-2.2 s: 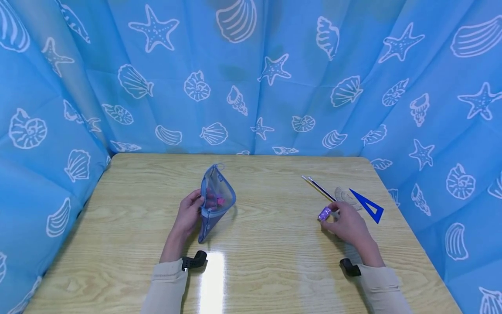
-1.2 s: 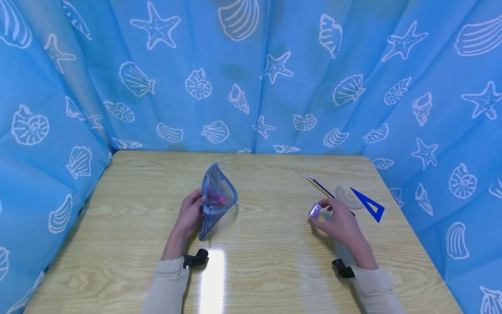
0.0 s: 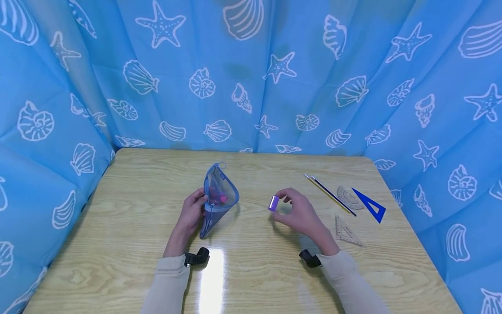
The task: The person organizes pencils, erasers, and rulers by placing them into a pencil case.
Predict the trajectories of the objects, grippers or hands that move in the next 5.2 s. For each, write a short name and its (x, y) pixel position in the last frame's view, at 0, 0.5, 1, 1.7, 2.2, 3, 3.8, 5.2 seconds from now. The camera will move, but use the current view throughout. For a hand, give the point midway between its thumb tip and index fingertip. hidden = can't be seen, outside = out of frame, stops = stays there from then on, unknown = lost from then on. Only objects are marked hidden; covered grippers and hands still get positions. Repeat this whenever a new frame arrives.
purple eraser: (274, 203) (252, 192) (236, 189) (226, 193) (223, 193) hidden hidden hidden
right hand: (277, 204) (257, 193) (241, 190) (232, 193) (228, 193) (255, 191) (298, 196) (328, 193)

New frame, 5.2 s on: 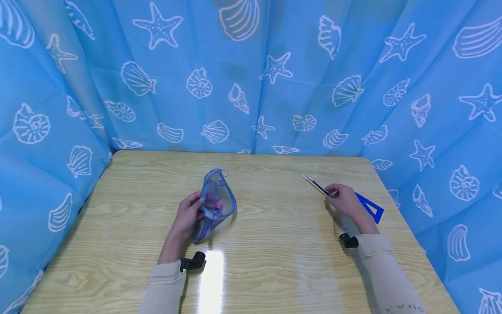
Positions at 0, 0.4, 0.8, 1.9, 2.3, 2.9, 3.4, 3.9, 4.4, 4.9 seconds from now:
yellow pencil: (323, 194) (323, 193) (322, 196) (312, 198) (313, 202) (310, 194) (301, 198) (279, 186) (259, 176) (247, 178)
right hand: (326, 193) (325, 194) (321, 196) (315, 197) (313, 199) (311, 194) (301, 189) (281, 175) (262, 170) (252, 171)

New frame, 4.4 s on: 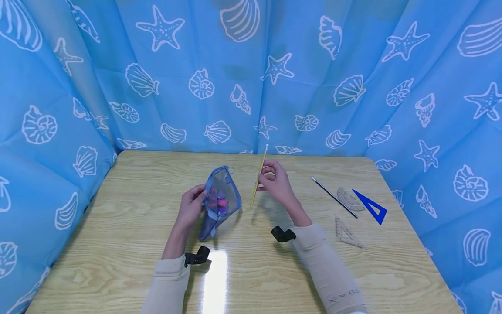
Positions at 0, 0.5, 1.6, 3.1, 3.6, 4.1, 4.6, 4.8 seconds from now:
yellow pencil: (260, 175) (248, 177) (230, 185) (224, 190) stops
right hand: (264, 169) (254, 171) (235, 179) (229, 187) stops

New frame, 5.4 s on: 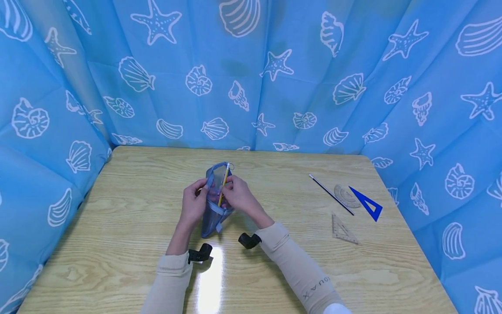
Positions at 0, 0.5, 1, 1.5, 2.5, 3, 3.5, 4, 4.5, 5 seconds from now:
right hand: (227, 184) (227, 184) (227, 182) (226, 186) (232, 182) (267, 177) (312, 181) (326, 189) (331, 192) (331, 192)

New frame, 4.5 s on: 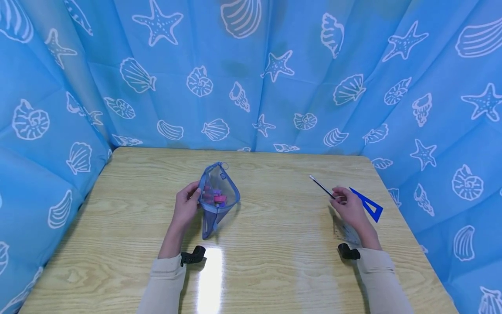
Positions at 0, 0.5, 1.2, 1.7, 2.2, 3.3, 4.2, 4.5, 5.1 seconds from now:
dark blue pencil: (331, 195) (331, 195) (332, 195) (332, 195) (331, 195) (329, 196) (326, 188) (322, 189) (317, 186)
right hand: (332, 193) (332, 193) (331, 192) (330, 193) (329, 193) (327, 196) (322, 183) (320, 180) (315, 178)

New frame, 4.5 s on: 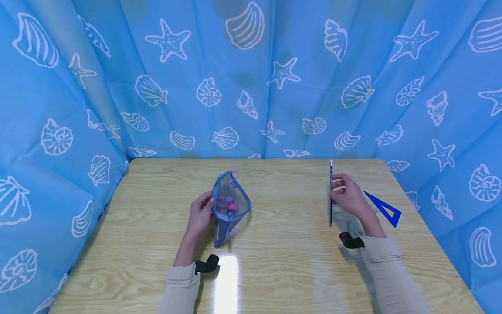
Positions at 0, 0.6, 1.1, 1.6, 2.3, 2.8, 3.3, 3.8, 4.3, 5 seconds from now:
dark blue pencil: (331, 193) (324, 190) (313, 192) (296, 192) (272, 185) (263, 186) (258, 185) (252, 186) (240, 189) (234, 192)
right hand: (331, 184) (326, 182) (316, 183) (300, 183) (279, 175) (269, 176) (265, 175) (260, 174) (247, 181) (239, 187)

